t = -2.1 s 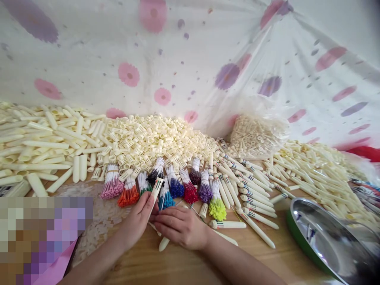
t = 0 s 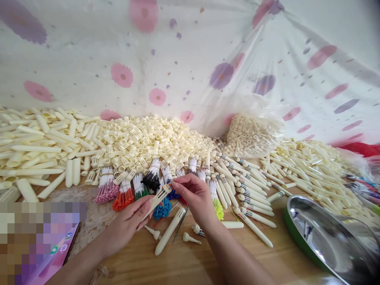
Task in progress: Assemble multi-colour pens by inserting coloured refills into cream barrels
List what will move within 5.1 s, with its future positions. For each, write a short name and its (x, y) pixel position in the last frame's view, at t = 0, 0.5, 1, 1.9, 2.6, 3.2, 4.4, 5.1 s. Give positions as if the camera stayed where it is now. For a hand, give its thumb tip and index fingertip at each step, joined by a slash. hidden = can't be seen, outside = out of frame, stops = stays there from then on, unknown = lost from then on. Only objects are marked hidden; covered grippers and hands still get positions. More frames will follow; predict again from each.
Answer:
left hand: (152, 201)/(158, 197) (150, 202)/(157, 197) (151, 204)/(158, 197) (148, 207)/(157, 197) (152, 206)/(159, 198) (144, 204)/(154, 195) (147, 206)/(154, 195) (147, 202)/(155, 209)
right hand: (173, 184)/(175, 184) (174, 184)/(174, 185) (172, 188)/(174, 189) (175, 190)/(174, 190) (176, 187)/(175, 190) (176, 198)/(171, 197) (172, 194)/(166, 197) (173, 202)/(167, 194)

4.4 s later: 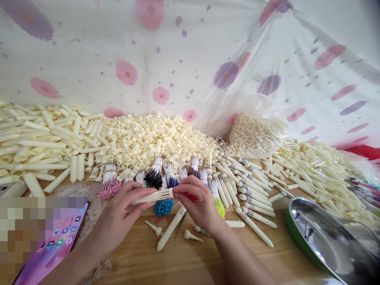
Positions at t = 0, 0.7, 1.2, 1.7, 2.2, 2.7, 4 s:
cream slotted pen barrel with refills: (152, 197) (151, 202) (140, 191) (135, 198) (146, 204) (149, 208) (153, 212)
blue-grey metal tweezers: (180, 226) (180, 226) (180, 226) (180, 226) (184, 212) (172, 203) (170, 209)
left hand: (150, 202)/(157, 192) (151, 198)/(158, 205) (141, 186)/(140, 204) (141, 186)/(144, 198) (147, 204)/(153, 209) (145, 209)/(156, 205) (152, 209)/(161, 210)
right hand: (175, 191)/(169, 194) (176, 199)/(170, 191) (172, 207)/(182, 211) (189, 223)/(186, 223) (187, 209)/(184, 212) (177, 209)/(175, 205) (175, 210)/(177, 216)

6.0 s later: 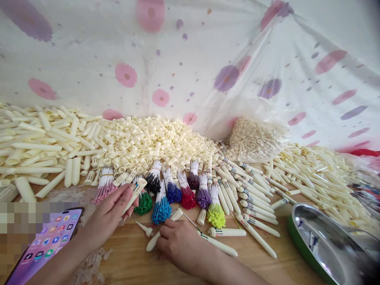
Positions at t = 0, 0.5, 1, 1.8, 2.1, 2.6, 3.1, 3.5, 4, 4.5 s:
cream slotted pen barrel with refills: (134, 196) (141, 199) (152, 213) (156, 208) (153, 208) (156, 211) (156, 211) (156, 209) (154, 206) (151, 203)
dark blue tipped refill: hidden hidden hidden (193, 178) (196, 187) (184, 194) (185, 192) (177, 195) (170, 196) hidden
small cream pen plunger: (145, 230) (142, 223) hidden hidden hidden hidden hidden hidden hidden hidden
left hand: (138, 190)/(138, 203) (145, 200)/(144, 200) (163, 194)/(160, 202) (166, 191)/(166, 199) (159, 213)/(160, 201) (165, 215)/(166, 211) (164, 215)/(166, 209) (165, 213)/(167, 208) (162, 207)/(163, 206) (159, 202)/(160, 198)
right hand: (161, 252)/(164, 250) (174, 192)/(168, 193) (173, 195)/(170, 196) (205, 185)/(202, 182) (224, 172)/(228, 172) (198, 188)/(201, 190) (201, 182)/(205, 182) (188, 188)/(193, 186) (171, 194)/(174, 196) (168, 191)/(168, 195)

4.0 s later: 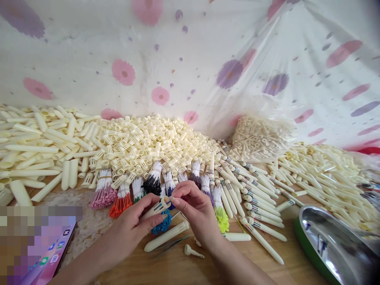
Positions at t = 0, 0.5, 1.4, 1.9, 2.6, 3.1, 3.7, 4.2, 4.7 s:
cream slotted pen barrel with refills: (153, 211) (151, 207) (151, 207) (149, 207) (147, 211) (145, 209) (147, 212) stops
left hand: (162, 213)/(163, 211) (159, 207)/(160, 202) (156, 206)/(160, 202) (149, 206)/(156, 206) (133, 208)/(147, 207) (135, 206)/(147, 205) (136, 208)/(149, 206) (142, 207)/(150, 206) (146, 213)/(154, 212)
right hand: (171, 199)/(174, 202) (168, 196)/(168, 200) (168, 201)/(165, 205) (164, 210)/(161, 217) (156, 223)/(158, 218) (159, 217)/(157, 212) (153, 221)/(163, 214) (158, 216)/(162, 222) (162, 216)/(158, 218)

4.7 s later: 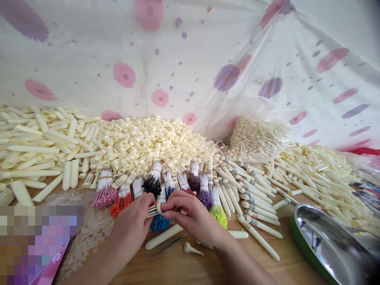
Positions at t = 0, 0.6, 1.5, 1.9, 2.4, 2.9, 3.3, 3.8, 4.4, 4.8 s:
cream slotted pen barrel with refills: (150, 212) (157, 223) (155, 219) (157, 221) (157, 222) (157, 221) (150, 206) (144, 206) (143, 210) (140, 207)
blue-grey metal tweezers: (169, 242) (169, 242) (169, 242) (169, 242) (169, 242) (169, 242) (169, 242) (174, 236) (180, 228) (169, 207)
left hand: (146, 212)/(154, 211) (167, 221)/(165, 223) (166, 220)/(162, 221) (168, 222)/(164, 224) (165, 225)/(164, 225) (166, 224)/(163, 225) (158, 207)/(157, 207) (150, 211)/(147, 206) (148, 215)/(144, 210) (143, 209)/(142, 206)
right hand: (163, 214)/(159, 215) (177, 203)/(172, 205) (179, 206)/(168, 209) (178, 210)/(171, 215) (177, 217)/(173, 220) (176, 213)/(171, 219) (180, 205)/(182, 209) (163, 253)/(167, 253) (177, 230)/(167, 228) (169, 210)/(164, 206)

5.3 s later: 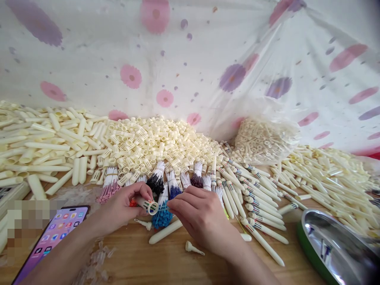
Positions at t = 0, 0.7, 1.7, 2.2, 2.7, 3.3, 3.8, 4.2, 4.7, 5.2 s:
blue-grey metal tweezers: (167, 206) (167, 204) (166, 205) (179, 186) (159, 251) (166, 247) stops
left hand: (147, 209)/(148, 203) (152, 210)/(152, 203) (155, 206)/(152, 198) (152, 202)/(149, 196) (153, 202)/(147, 196) (158, 205)/(150, 200) stops
right hand: (174, 207)/(169, 211) (175, 206)/(172, 211) (167, 206)/(163, 204) (179, 189)/(178, 186) (161, 246)/(163, 237) (193, 200)/(189, 193) (197, 200)/(192, 200) (193, 203)/(192, 209) (194, 204)/(186, 205) (188, 210)/(187, 213)

